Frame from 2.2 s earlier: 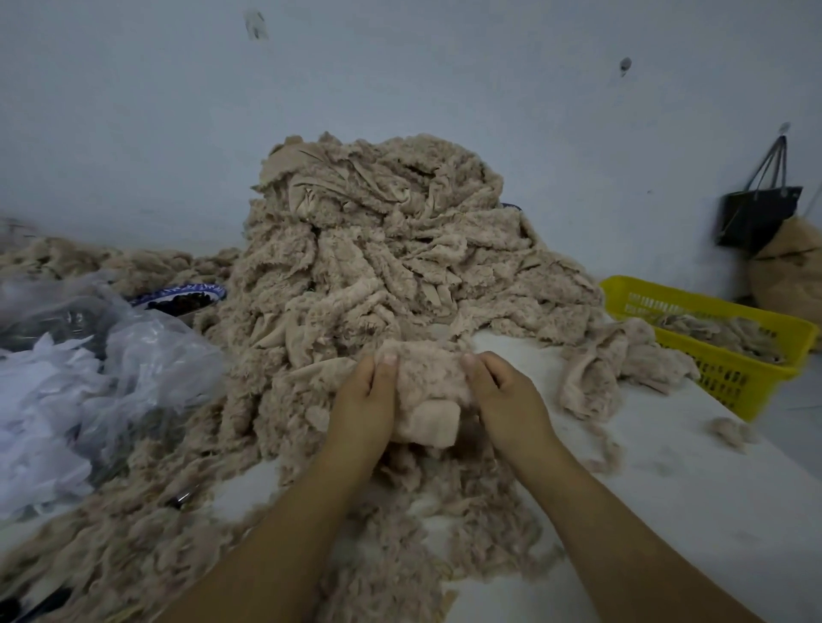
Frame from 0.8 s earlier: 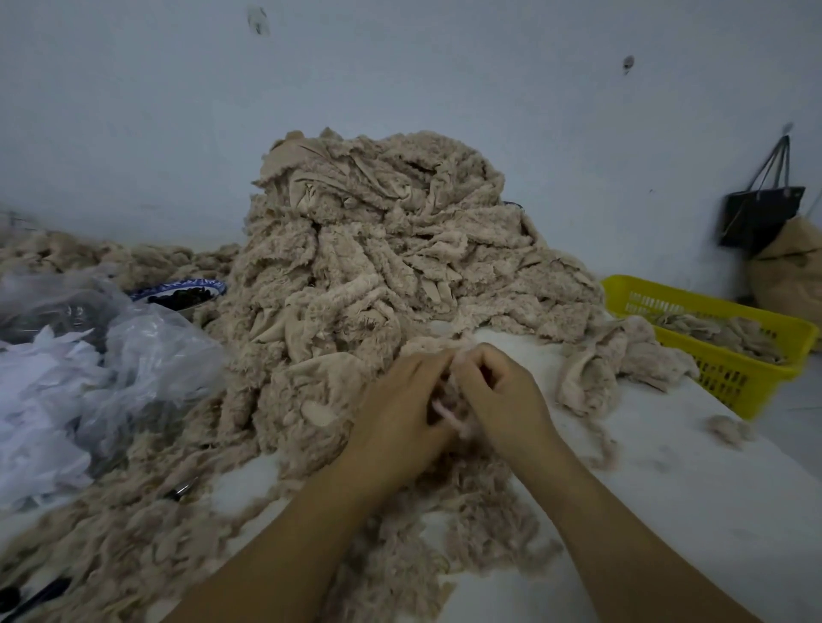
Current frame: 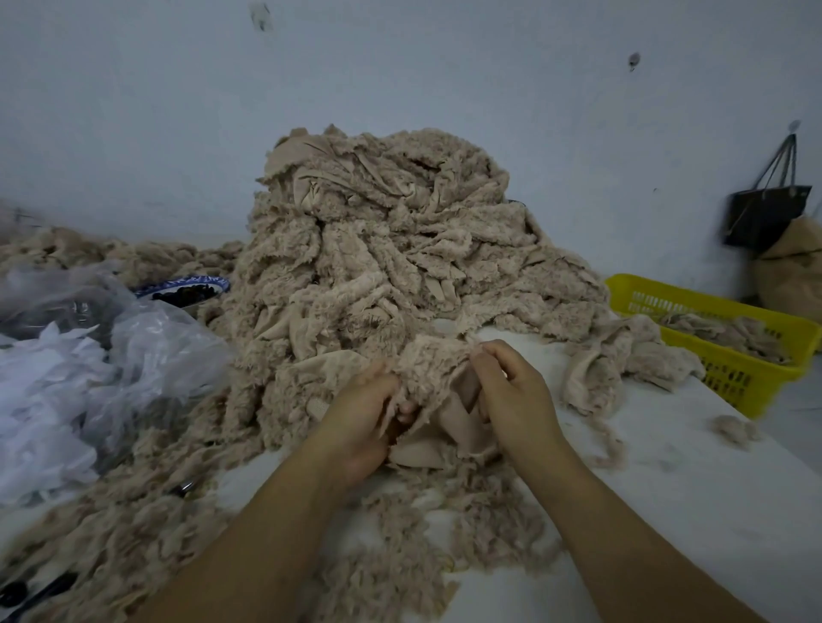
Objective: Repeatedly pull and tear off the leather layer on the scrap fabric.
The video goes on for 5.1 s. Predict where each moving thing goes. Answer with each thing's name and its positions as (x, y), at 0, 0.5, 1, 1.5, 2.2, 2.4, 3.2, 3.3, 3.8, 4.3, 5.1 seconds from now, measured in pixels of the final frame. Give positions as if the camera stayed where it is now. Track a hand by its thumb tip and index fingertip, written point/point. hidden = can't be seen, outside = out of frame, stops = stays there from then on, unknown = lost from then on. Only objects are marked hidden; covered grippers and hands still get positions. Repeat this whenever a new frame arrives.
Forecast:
beige plush fabric scrap: (437, 398) (421, 393) (429, 372) (416, 392) (425, 398) (416, 404) (424, 409) (411, 408) (402, 409) (385, 390) (428, 396)
left hand: (407, 392)/(416, 376) (404, 343)/(435, 365) (273, 337)/(316, 316) (362, 328)/(405, 324) (344, 340)/(349, 333) (338, 345)/(327, 362) (383, 343)/(413, 342) (349, 328)/(380, 320) (343, 318)/(367, 333) (319, 317)/(359, 309) (365, 331)/(385, 311)
right hand: (473, 348)/(465, 374) (418, 385)/(413, 378) (548, 348)/(533, 359) (463, 346)/(441, 413) (504, 340)/(509, 384) (554, 345)/(535, 367) (474, 379)/(467, 377) (506, 364)/(494, 377) (449, 374)/(453, 399) (476, 356)/(474, 358) (480, 343)/(465, 362)

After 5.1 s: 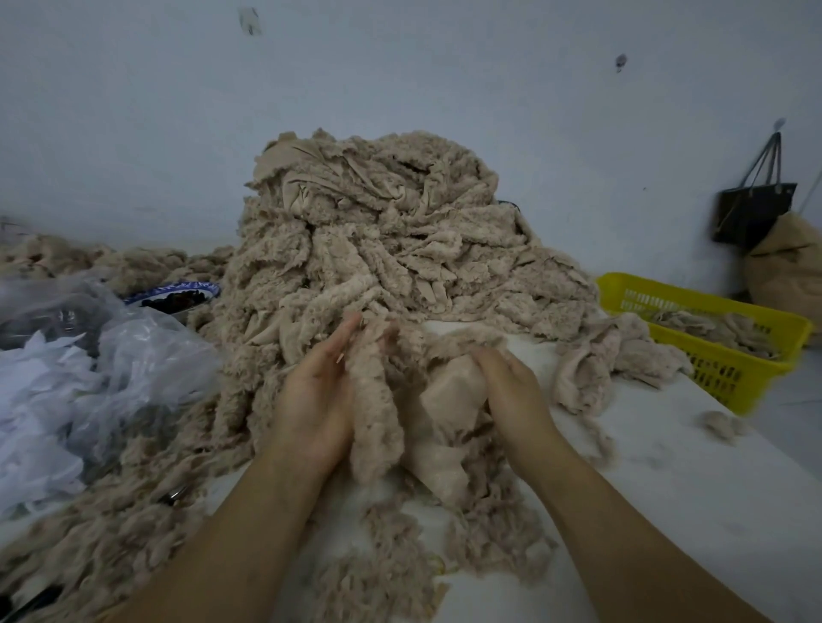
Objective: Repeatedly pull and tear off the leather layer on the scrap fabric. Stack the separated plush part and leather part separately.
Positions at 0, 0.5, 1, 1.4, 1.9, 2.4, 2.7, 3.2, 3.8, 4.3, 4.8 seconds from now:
beige plush fabric scrap: (417, 398) (438, 405) (575, 323) stops
beige plush scrap with smooth backing: hidden hidden (442, 431) (447, 409) (427, 386) (424, 407) (424, 403) (376, 392) (438, 389) (412, 398) (448, 382)
left hand: (354, 335)/(374, 314) (395, 341)/(412, 340) (426, 406)/(421, 411) (437, 391)/(425, 387) (403, 365)/(405, 352) (406, 354)/(431, 362) (402, 357)/(423, 358) (310, 332)/(348, 333) (441, 368)/(448, 381) (345, 343)/(358, 347) (462, 389)/(442, 409)
right hand: (469, 344)/(455, 364) (445, 353)/(428, 361) (445, 379)/(449, 373) (476, 347)/(474, 361) (489, 339)/(480, 346) (470, 331)/(424, 356) (442, 354)/(443, 370) (522, 331)/(518, 333) (436, 354)/(431, 354) (467, 343)/(466, 365) (463, 339)/(455, 352)

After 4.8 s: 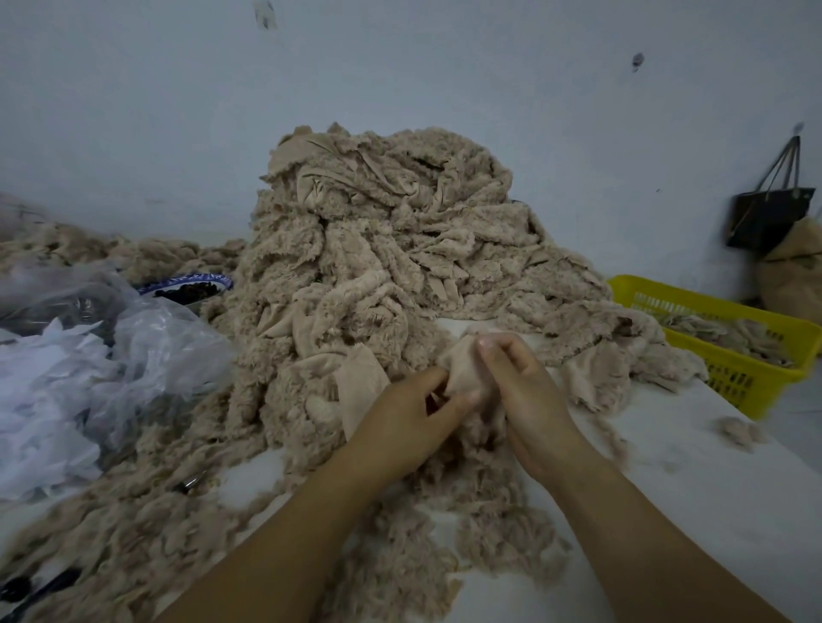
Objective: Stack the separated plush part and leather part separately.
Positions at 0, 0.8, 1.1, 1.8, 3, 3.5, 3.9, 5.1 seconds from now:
beige plush scrap with smooth backing: (462, 379) (433, 373) (423, 368) (436, 357) (560, 323) stops
ragged beige plush scrap: hidden hidden hidden hidden (420, 410) (407, 410) (407, 415) (388, 399)
left hand: (477, 387)/(455, 406) (442, 350)/(456, 361) (390, 323)/(410, 349) (369, 333)/(385, 324) (396, 370)/(392, 346) (386, 346)/(401, 345) (372, 336)/(394, 330) (336, 328)/(359, 344)
right hand: (479, 336)/(470, 349) (458, 341)/(443, 336) (471, 370)/(486, 387) (515, 328)/(498, 356) (493, 357)/(480, 361) (429, 410)/(452, 424) (427, 367)/(435, 392) (517, 337)/(526, 343)

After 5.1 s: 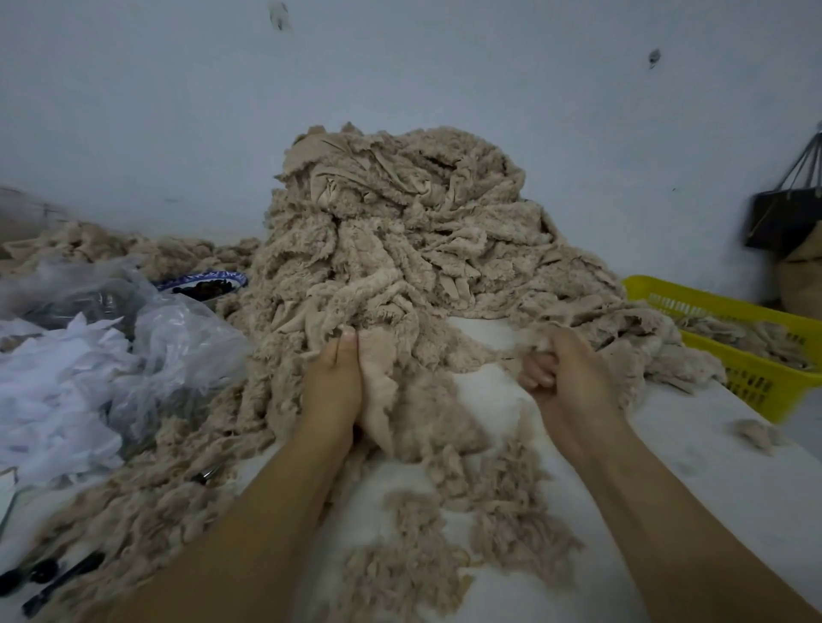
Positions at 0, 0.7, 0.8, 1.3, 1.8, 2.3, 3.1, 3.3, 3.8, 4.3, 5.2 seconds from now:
ragged beige plush scrap: (401, 396) (414, 373) (429, 377) (432, 376) (472, 403) (401, 360) (479, 369) (481, 357) (457, 379) (521, 367) (541, 362)
left hand: (350, 325)/(372, 341) (379, 338)/(384, 326) (397, 330)/(408, 332) (405, 328)/(432, 337) (476, 370)/(464, 371) (374, 320)/(393, 320) (404, 340)/(426, 361) (392, 336)/(407, 337) (419, 334)/(458, 330) (394, 324)/(420, 334) (416, 335)/(430, 371)
right hand: (530, 336)/(540, 341) (446, 362)/(441, 388) (470, 348)/(456, 374) (440, 372)/(471, 394) (473, 344)/(467, 377) (526, 317)/(513, 358) (556, 335)/(535, 343) (565, 339)/(546, 342) (446, 370)/(440, 368) (521, 332)/(505, 347) (544, 335)/(528, 341)

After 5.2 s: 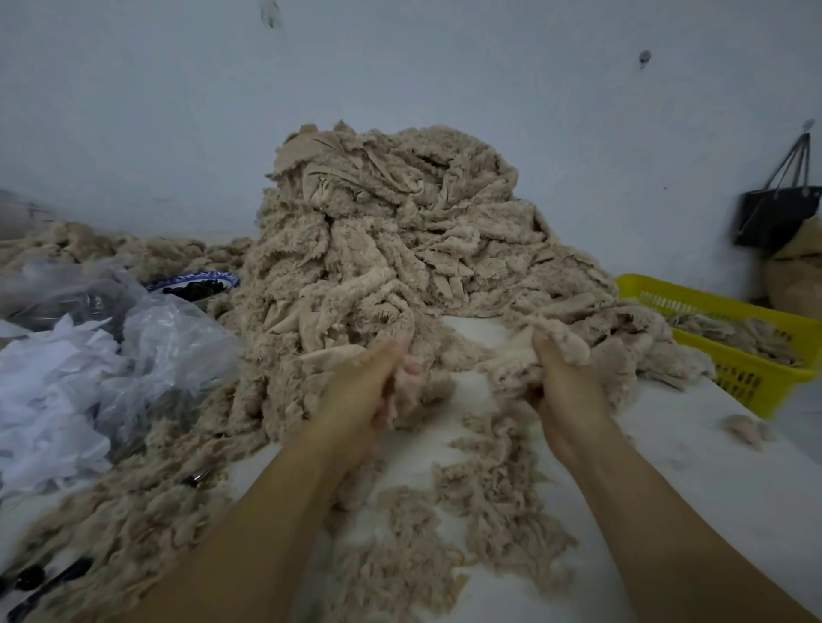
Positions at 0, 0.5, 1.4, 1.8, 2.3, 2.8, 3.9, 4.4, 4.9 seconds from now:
ragged beige plush scrap: (533, 360) (484, 380) (667, 334) stops
long beige plush scrap: hidden hidden (441, 379) (450, 357) (436, 366) (454, 367) (459, 359) (561, 356) (474, 357)
left hand: (408, 333)/(422, 369) (502, 424)/(487, 467) (437, 354)/(443, 369) (403, 374)/(394, 385) (345, 347)/(367, 343) (376, 324)/(349, 302) (438, 348)/(449, 356) (332, 349)/(342, 362) (461, 357)/(457, 358)
right hand: (536, 332)/(520, 339) (493, 348)/(485, 353) (431, 373)/(432, 388) (502, 340)/(507, 370) (519, 341)/(509, 330) (525, 334)/(512, 356) (443, 364)/(427, 380) (558, 331)/(534, 336) (457, 349)/(442, 366)

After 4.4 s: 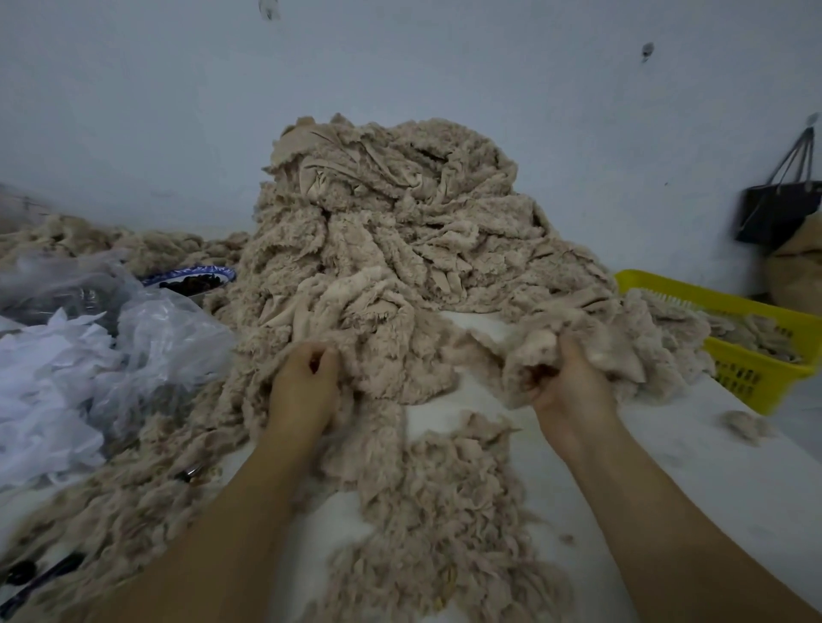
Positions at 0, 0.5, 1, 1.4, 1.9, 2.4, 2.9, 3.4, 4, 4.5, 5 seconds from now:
long beige plush scrap: (559, 352) (470, 353) (429, 382) (425, 383) (517, 326) (442, 347) (639, 290) (630, 339) stops
wide beige plush scrap: hidden hidden hidden hidden hidden hidden (373, 350) (435, 341) (398, 330) (432, 362) (430, 374)
left hand: (328, 344)/(338, 358) (457, 352)/(453, 354) (394, 323)/(433, 352) (391, 329)/(412, 349) (420, 371)/(421, 384) (411, 339)/(430, 344) (393, 366)/(387, 347) (436, 384)/(442, 379) (261, 357)/(262, 348) (406, 382)/(416, 375) (331, 340)/(355, 336)
right hand: (556, 326)/(532, 332) (453, 345)/(438, 362) (451, 340)/(421, 369) (452, 348)/(443, 404) (551, 309)/(522, 310) (453, 343)/(456, 334) (528, 318)/(493, 333) (436, 388)/(431, 359) (510, 349)/(513, 362) (462, 364)/(461, 382) (515, 337)/(519, 365)

